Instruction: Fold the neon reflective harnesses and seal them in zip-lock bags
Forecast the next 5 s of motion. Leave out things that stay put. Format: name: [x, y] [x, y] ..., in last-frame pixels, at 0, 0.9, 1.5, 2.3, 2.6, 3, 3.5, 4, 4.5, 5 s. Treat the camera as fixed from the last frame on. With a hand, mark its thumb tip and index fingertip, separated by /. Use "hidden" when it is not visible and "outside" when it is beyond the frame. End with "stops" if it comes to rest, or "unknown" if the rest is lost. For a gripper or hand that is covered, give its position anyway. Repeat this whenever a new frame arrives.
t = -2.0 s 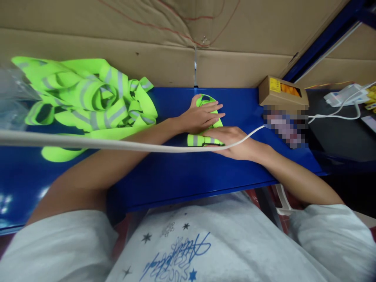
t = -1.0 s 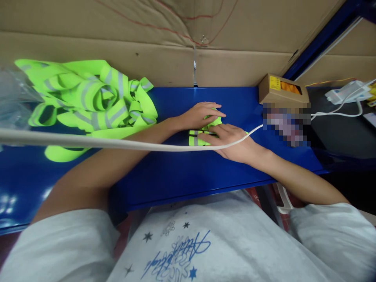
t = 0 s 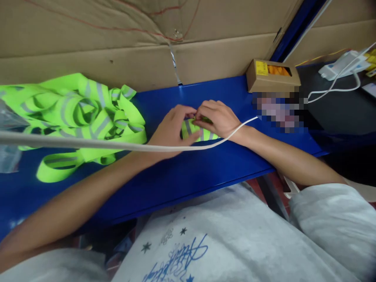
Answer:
neon reflective harness: [199, 130] [207, 114] [202, 125] [200, 131] [198, 129] [198, 129] [201, 116] [197, 124] [193, 125] [195, 118]
clear zip-lock bag: hidden hidden hidden hidden hidden outside [170, 119] [157, 105] [152, 112] [163, 107]
left hand: [200, 127]/[197, 112] [202, 114]/[201, 114] [200, 135]/[201, 117] [199, 148]/[198, 114] outside outside [182, 136]/[168, 138] [172, 133]/[165, 140] [177, 144]/[180, 146] [185, 136]/[182, 142]
right hand: [193, 122]/[197, 120] [203, 125]/[208, 116] [201, 136]/[201, 125] [195, 143]/[196, 136] [196, 140]/[198, 133] [195, 140]/[199, 135] [196, 131]/[196, 123] [189, 134]/[194, 129] [186, 134]/[187, 114] [189, 126]/[187, 114]

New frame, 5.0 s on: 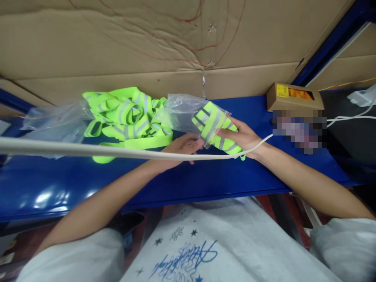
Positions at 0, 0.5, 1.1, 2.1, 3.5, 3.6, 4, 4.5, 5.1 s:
neon reflective harness: [216, 128] [207, 135] [202, 132] [189, 123] [189, 126] [191, 128] [197, 127] [198, 139] [200, 172]
clear zip-lock bag: [191, 117] [195, 131] [191, 125] [186, 122] [188, 127] [190, 128] [196, 127] [197, 139] [192, 168]
left hand: [206, 142]/[201, 148] [214, 149]/[208, 138] [211, 144]/[208, 135] [204, 140]/[204, 134] [209, 146]/[209, 142] [209, 147]/[209, 143] [195, 123]/[201, 141] [205, 167]/[207, 135] [191, 162]/[202, 160]
right hand: [211, 134]/[209, 125] [203, 141]/[214, 135] [203, 138]/[206, 118] [206, 148]/[204, 124] [204, 143]/[214, 137] [204, 142]/[213, 139] [211, 127]/[217, 140] [205, 139]/[209, 152] [213, 169]/[210, 152]

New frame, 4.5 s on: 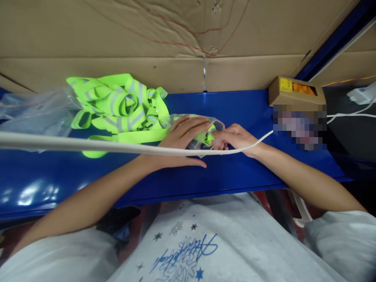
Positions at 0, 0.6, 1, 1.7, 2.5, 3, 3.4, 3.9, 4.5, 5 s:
neon reflective harness: [199, 133] [204, 169] [197, 171] [194, 171] [195, 175] [192, 178] [190, 177] [195, 171] [190, 170] [190, 171]
clear zip-lock bag: [197, 133] [195, 165] [194, 166] [191, 166] [192, 170] [190, 172] [188, 171] [192, 165] [189, 164] [189, 165]
left hand: [205, 163]/[208, 129] [195, 158]/[206, 156] [205, 139]/[197, 139] [204, 130]/[187, 142] [208, 144]/[200, 140] [209, 145]/[202, 140] [209, 143]/[198, 139] [205, 141]/[199, 137] [203, 135]/[192, 135] [204, 136]/[195, 136]
right hand: [206, 133]/[210, 147] [217, 165]/[213, 147] [204, 150]/[212, 146] [201, 147]/[212, 143] [203, 145]/[207, 144] [202, 146]/[211, 146] [204, 148]/[208, 146] [206, 143]/[211, 139] [210, 143]/[217, 143] [211, 145]/[217, 144]

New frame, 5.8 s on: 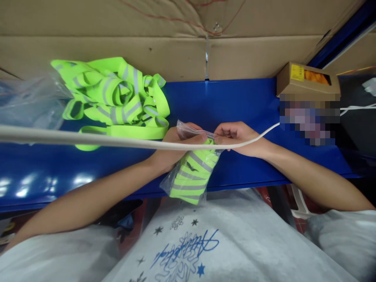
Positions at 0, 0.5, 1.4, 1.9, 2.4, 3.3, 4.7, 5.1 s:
neon reflective harness: [193, 172] [193, 174] [200, 173] [199, 174] [197, 179] [194, 180] [190, 183] [188, 186]
clear zip-lock bag: [192, 166] [192, 167] [197, 168] [197, 169] [196, 173] [193, 173] [191, 177] [189, 180]
left hand: [211, 137]/[203, 135] [212, 137]/[203, 136] [211, 136]/[204, 140] [214, 140]/[211, 141] [215, 145]/[210, 143] [216, 143]/[210, 146] [215, 150]/[211, 149] [214, 153]/[212, 153]
right hand: [208, 144]/[216, 142] [207, 145]/[214, 141] [206, 143]/[214, 140] [207, 143]/[214, 143] [206, 149]/[214, 144] [211, 153]/[214, 145] [213, 155]/[214, 154] [211, 155]/[214, 155]

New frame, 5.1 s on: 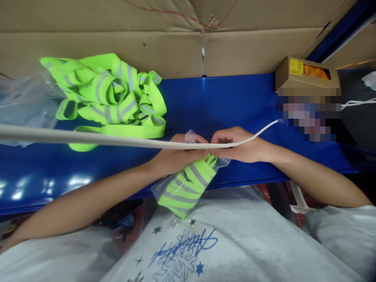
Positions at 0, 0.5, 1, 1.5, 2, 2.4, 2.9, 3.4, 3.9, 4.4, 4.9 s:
neon reflective harness: [186, 185] [186, 185] [186, 184] [186, 185] [186, 185] [190, 178] [189, 180] [190, 179] [195, 177] stops
clear zip-lock bag: [187, 179] [187, 179] [188, 178] [187, 178] [187, 179] [190, 172] [190, 174] [191, 173] [195, 170] [197, 170] [198, 169]
left hand: [212, 152]/[210, 151] [214, 150]/[209, 151] [212, 151]/[209, 151] [214, 150]/[209, 151] [213, 151]/[209, 151] [213, 144]/[204, 143] [212, 146]/[203, 145] [209, 139]/[202, 143] [207, 132]/[208, 138] [204, 133]/[204, 137] [201, 130]/[204, 135]
right hand: [209, 153]/[212, 154] [213, 153]/[213, 154] [212, 153]/[213, 154] [213, 154]/[213, 154] [211, 154]/[213, 154] [212, 150]/[214, 148] [210, 148]/[211, 147] [207, 148]/[211, 146] [209, 144]/[217, 142] [211, 144]/[218, 144] [212, 143]/[218, 143]

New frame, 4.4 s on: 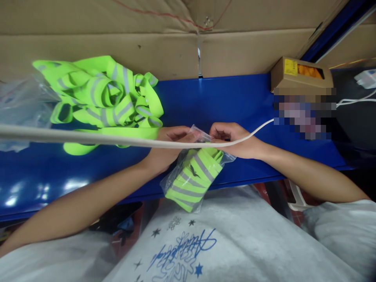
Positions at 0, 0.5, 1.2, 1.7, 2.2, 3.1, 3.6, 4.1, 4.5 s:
neon reflective harness: [194, 177] [195, 176] [195, 177] [194, 177] [191, 168] [193, 156] [193, 153] [215, 119] [208, 112]
clear zip-lock bag: [195, 171] [196, 170] [196, 170] [194, 170] [190, 160] [190, 151] [191, 149] [211, 112] [202, 106]
left hand: [201, 134]/[201, 137] [198, 130]/[201, 136] [197, 129]/[201, 133] [198, 129]/[200, 133] [197, 122]/[189, 130] [192, 118]/[188, 125] [187, 114]/[185, 121] [208, 148]/[204, 121] [203, 133]/[193, 117]
right hand: [208, 145]/[215, 144] [210, 143]/[216, 143] [203, 144]/[212, 143] [204, 144]/[214, 143] [203, 140]/[209, 139] [208, 130]/[214, 130] [208, 124]/[218, 127] [240, 84]/[242, 93] [211, 126]/[213, 99]

